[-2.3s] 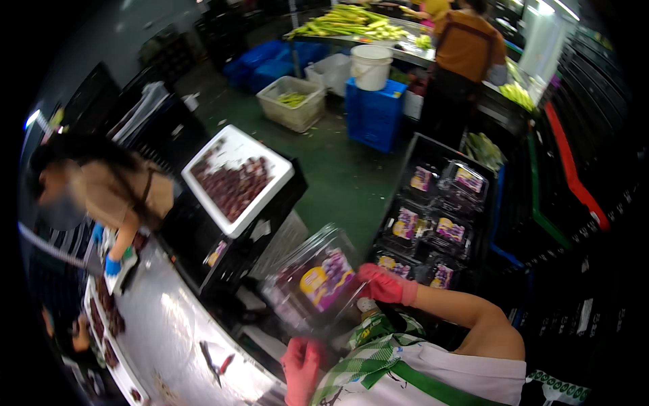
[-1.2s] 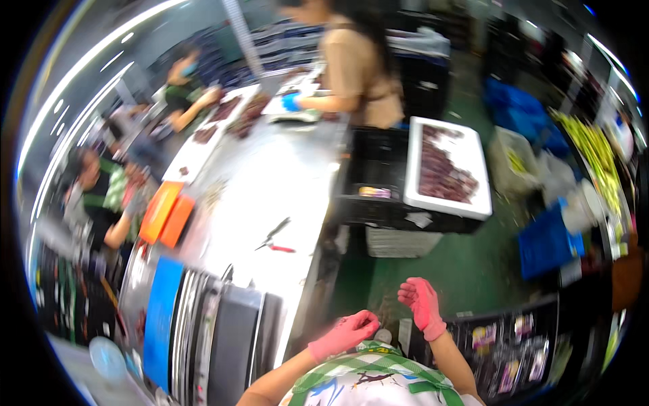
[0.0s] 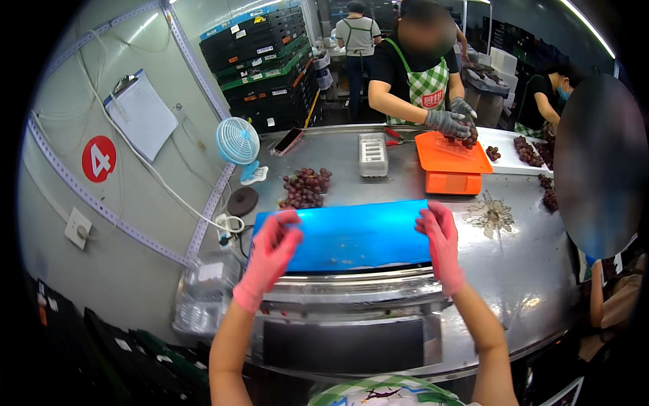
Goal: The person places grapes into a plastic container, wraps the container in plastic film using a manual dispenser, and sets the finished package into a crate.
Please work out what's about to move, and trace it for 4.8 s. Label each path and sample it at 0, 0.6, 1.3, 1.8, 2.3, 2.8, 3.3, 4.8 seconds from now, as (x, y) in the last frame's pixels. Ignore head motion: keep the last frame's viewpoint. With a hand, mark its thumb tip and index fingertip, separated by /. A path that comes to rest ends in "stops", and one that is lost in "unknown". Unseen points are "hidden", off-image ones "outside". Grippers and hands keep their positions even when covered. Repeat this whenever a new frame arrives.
clear tray of red grapes: (303, 197) (299, 213) (294, 214) (306, 189) (359, 242) stops
sheet of clear plastic film: hidden hidden hidden hidden hidden (355, 288) (357, 287) (361, 246)
left hand: (296, 233)/(296, 217) (281, 203)/(275, 209) (285, 205)/(280, 209) (288, 178)/(281, 178) (341, 231)/(322, 235) (283, 284)/(272, 285) (302, 285)/(294, 290) (316, 249)/(319, 237)
right hand: (428, 215)/(427, 205) (313, 197)/(331, 201) (302, 204)/(318, 211) (319, 179)/(338, 182) (372, 231)/(392, 227) (425, 276)/(437, 280) (418, 279)/(425, 281) (405, 239)/(407, 232)

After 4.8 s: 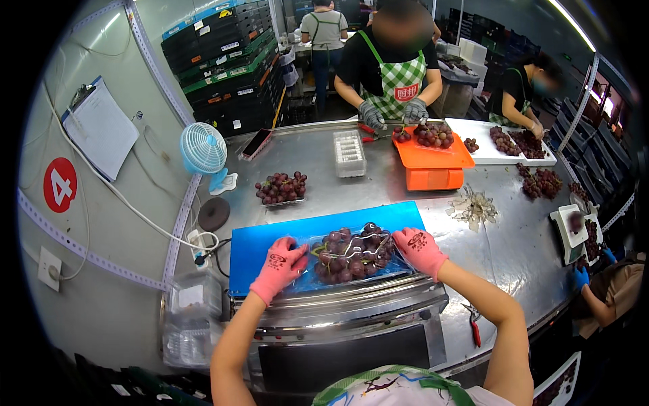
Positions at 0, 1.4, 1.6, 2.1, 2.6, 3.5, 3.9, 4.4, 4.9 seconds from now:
clear tray of red grapes: (351, 255) (362, 349) (363, 358) (379, 370) (297, 400) (249, 405) outside (326, 382) (372, 361)
clear clamshell box with purple label: hidden hidden hidden hidden (180, 351) (171, 338) (239, 318) (373, 348) (373, 348)
sheet of clear plastic film: (351, 254) (362, 338) (365, 352) (379, 365) (299, 395) (254, 400) outside (334, 377) (371, 356)
left hand: (302, 262)/(305, 248) (305, 341)/(314, 333) (303, 355)/(320, 339) (314, 356)/(357, 351) (266, 402)/(282, 381) (254, 405)/(235, 396) outside/(228, 403) (295, 397)/(299, 370) (308, 345)/(323, 340)
right hand: (395, 243)/(397, 235) (405, 311)/(398, 336) (407, 313)/(387, 329) (414, 337)/(388, 335) (299, 370)/(285, 382) (188, 346)/(194, 346) (309, 354)/(304, 353) (404, 379)/(396, 365) (440, 333)/(409, 332)

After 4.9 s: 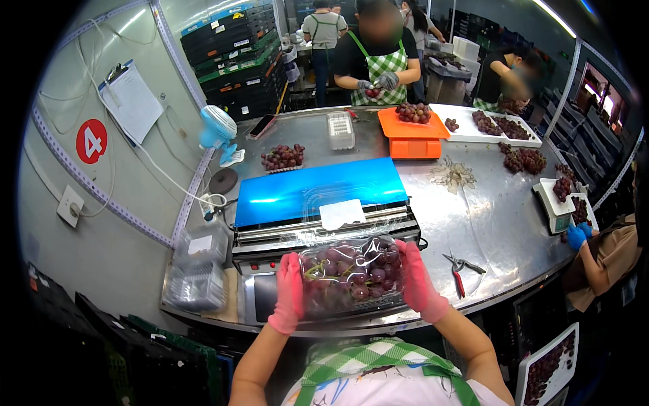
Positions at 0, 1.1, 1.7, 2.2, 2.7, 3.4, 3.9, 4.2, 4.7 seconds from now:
clear tray of red grapes: (351, 274) (357, 281) (356, 282) (356, 282) (347, 279) (440, 361) outside outside outside
clear clamshell box with purple label: (343, 233) (343, 233) (343, 233) (353, 243) (354, 275) (445, 366) outside outside outside
left hand: (296, 254)/(310, 255) (319, 273)/(314, 278) (319, 271)/(313, 275) (312, 310)/(317, 317) (310, 315)/(315, 323) (404, 371)/(396, 358) outside outside outside
right hand: (408, 242)/(382, 247) (386, 251)/(394, 274) (376, 260)/(399, 264) (384, 200)/(379, 200) (396, 295)/(391, 299) (429, 405)/(424, 391) outside outside outside

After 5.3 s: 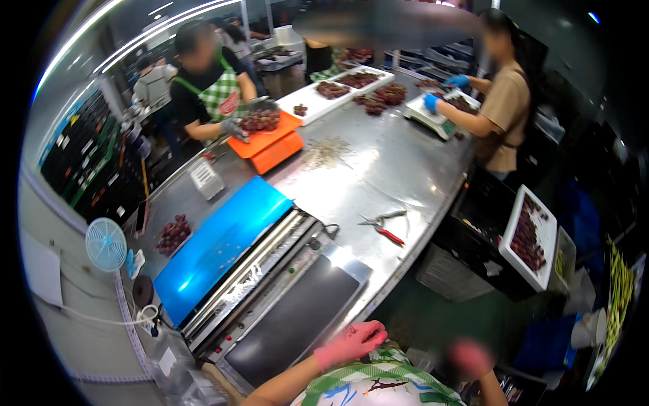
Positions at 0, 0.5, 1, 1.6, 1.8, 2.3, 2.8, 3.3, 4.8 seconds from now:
clear tray of red grapes: (174, 235) (174, 235) (174, 235) (179, 238) (178, 239) (174, 231) (205, 238) (229, 243) (217, 244)
left hand: (384, 338)/(383, 336) (288, 292)/(289, 288) (138, 233)/(131, 235) (159, 241)/(160, 252) (164, 238)/(171, 245) (162, 230)/(166, 241) (181, 236)/(192, 250) (207, 244)/(210, 259) (236, 316)/(218, 309)
right hand: (456, 357)/(455, 355) (376, 234)/(373, 220) (189, 198)/(195, 192) (174, 221)/(191, 220) (177, 227)/(192, 217) (172, 217)/(188, 206) (199, 207)/(221, 205) (228, 211)/(247, 204) (223, 240)/(212, 225)

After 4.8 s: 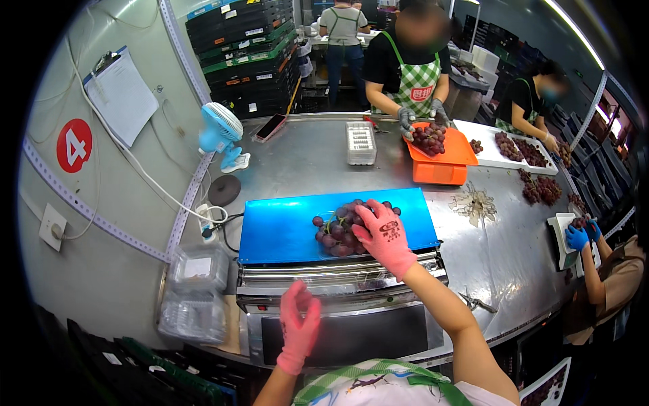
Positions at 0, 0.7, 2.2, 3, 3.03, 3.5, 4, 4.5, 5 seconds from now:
sheet of clear plastic film: hidden hidden (357, 280) (365, 298) (365, 302) (373, 292) (360, 186) (355, 228) (354, 234)
left hand: (314, 304)/(302, 285) (311, 306)/(298, 287) (302, 284)/(280, 288) (256, 298)/(267, 305) (255, 302)/(266, 310) (220, 298)/(236, 302) (268, 198)/(266, 167) (300, 231)/(307, 216) (310, 238)/(319, 233)
right hand: (358, 231)/(359, 211) (397, 212)/(401, 195) (417, 263)/(428, 267) (452, 277)/(447, 277) (456, 279)/(450, 281) (502, 280)/(487, 284) (445, 192)/(449, 162) (403, 211)/(396, 202) (396, 230)/(392, 232)

